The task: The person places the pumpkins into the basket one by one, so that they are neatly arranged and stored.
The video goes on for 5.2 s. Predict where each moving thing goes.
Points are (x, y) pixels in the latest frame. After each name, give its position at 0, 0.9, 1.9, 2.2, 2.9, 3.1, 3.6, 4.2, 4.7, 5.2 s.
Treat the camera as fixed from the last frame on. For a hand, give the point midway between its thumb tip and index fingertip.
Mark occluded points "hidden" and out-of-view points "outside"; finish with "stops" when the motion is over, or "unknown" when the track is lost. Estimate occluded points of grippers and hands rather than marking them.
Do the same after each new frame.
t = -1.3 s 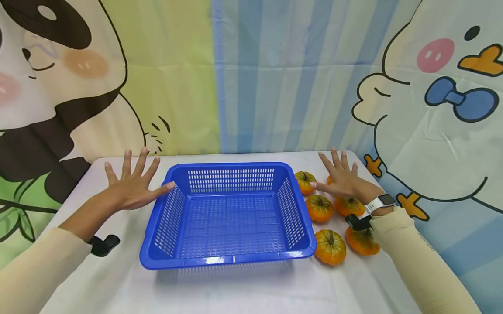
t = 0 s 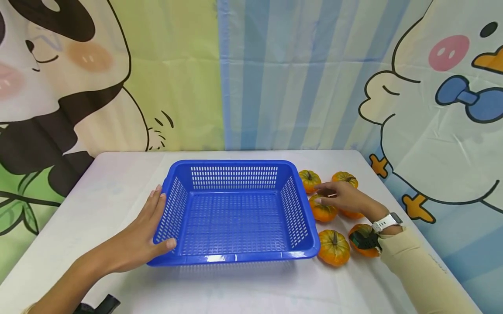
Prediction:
small orange pumpkin: (323, 209) (321, 210) (323, 192) (319, 186) (290, 189) (278, 194) (257, 199) (239, 204) (218, 216) (205, 226)
left hand: (167, 217) (167, 229) stops
right hand: (315, 196) (313, 201) (321, 184) (318, 179) (285, 183) (272, 187) (251, 192) (231, 199) (207, 210) (194, 221)

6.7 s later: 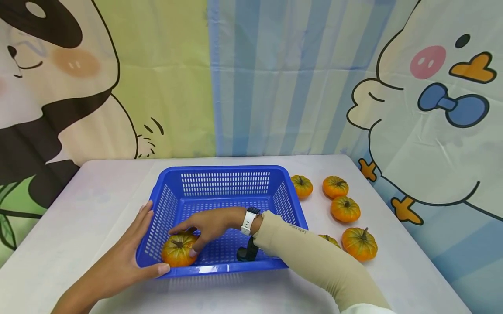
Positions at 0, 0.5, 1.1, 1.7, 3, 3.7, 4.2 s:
right hand: (175, 245) (175, 240) (186, 220) (219, 200) (293, 163) (295, 164) (295, 167)

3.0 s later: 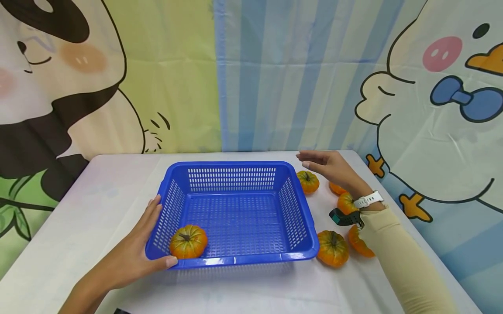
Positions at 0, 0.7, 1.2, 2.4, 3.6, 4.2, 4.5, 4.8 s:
small orange pumpkin: (307, 182) (307, 182) (307, 182) (307, 179) (307, 159) (297, 157) (288, 158) (280, 160)
right hand: (300, 159) (302, 160) (301, 163) (304, 172) (307, 152) (298, 148) (288, 150) (280, 153)

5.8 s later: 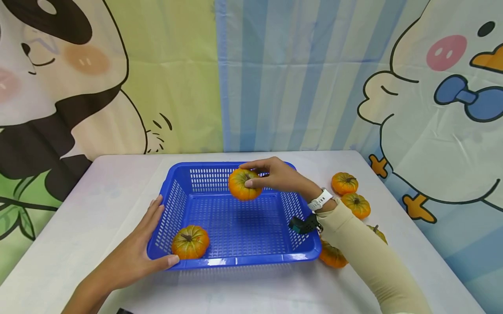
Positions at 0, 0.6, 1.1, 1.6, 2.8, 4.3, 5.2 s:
small orange pumpkin: (245, 184) (231, 197) (225, 216) (227, 224) (227, 242) stops
right hand: (241, 178) (226, 191) (218, 210) (221, 218) (227, 230) (257, 210) (309, 219)

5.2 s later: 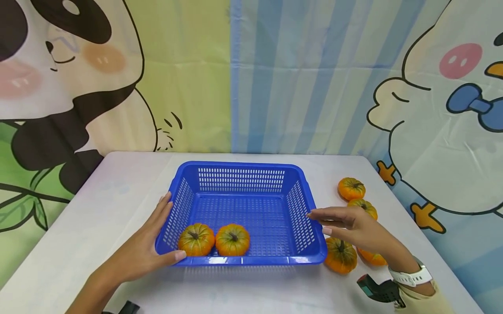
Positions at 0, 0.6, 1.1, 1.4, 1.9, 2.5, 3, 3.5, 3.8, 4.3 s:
small orange pumpkin: (340, 255) (340, 255) (340, 255) (340, 255) (339, 256) (341, 251) (350, 238) (348, 229) (340, 223) (327, 215)
right hand: (315, 222) (334, 232) (340, 239) (338, 241) (335, 246) (337, 240) (353, 226) (350, 217) (343, 211) (328, 201)

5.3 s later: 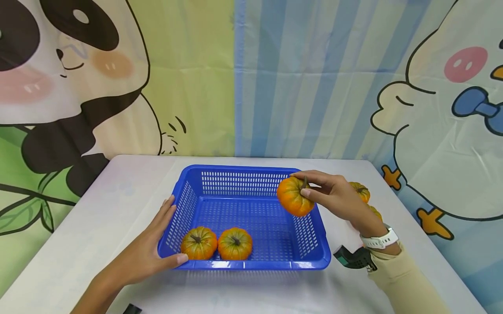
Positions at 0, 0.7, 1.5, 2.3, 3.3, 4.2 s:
small orange pumpkin: (296, 196) (281, 197) (271, 210) (269, 236) (270, 245) (270, 244)
right hand: (296, 185) (279, 187) (264, 202) (257, 230) (260, 240) (271, 219)

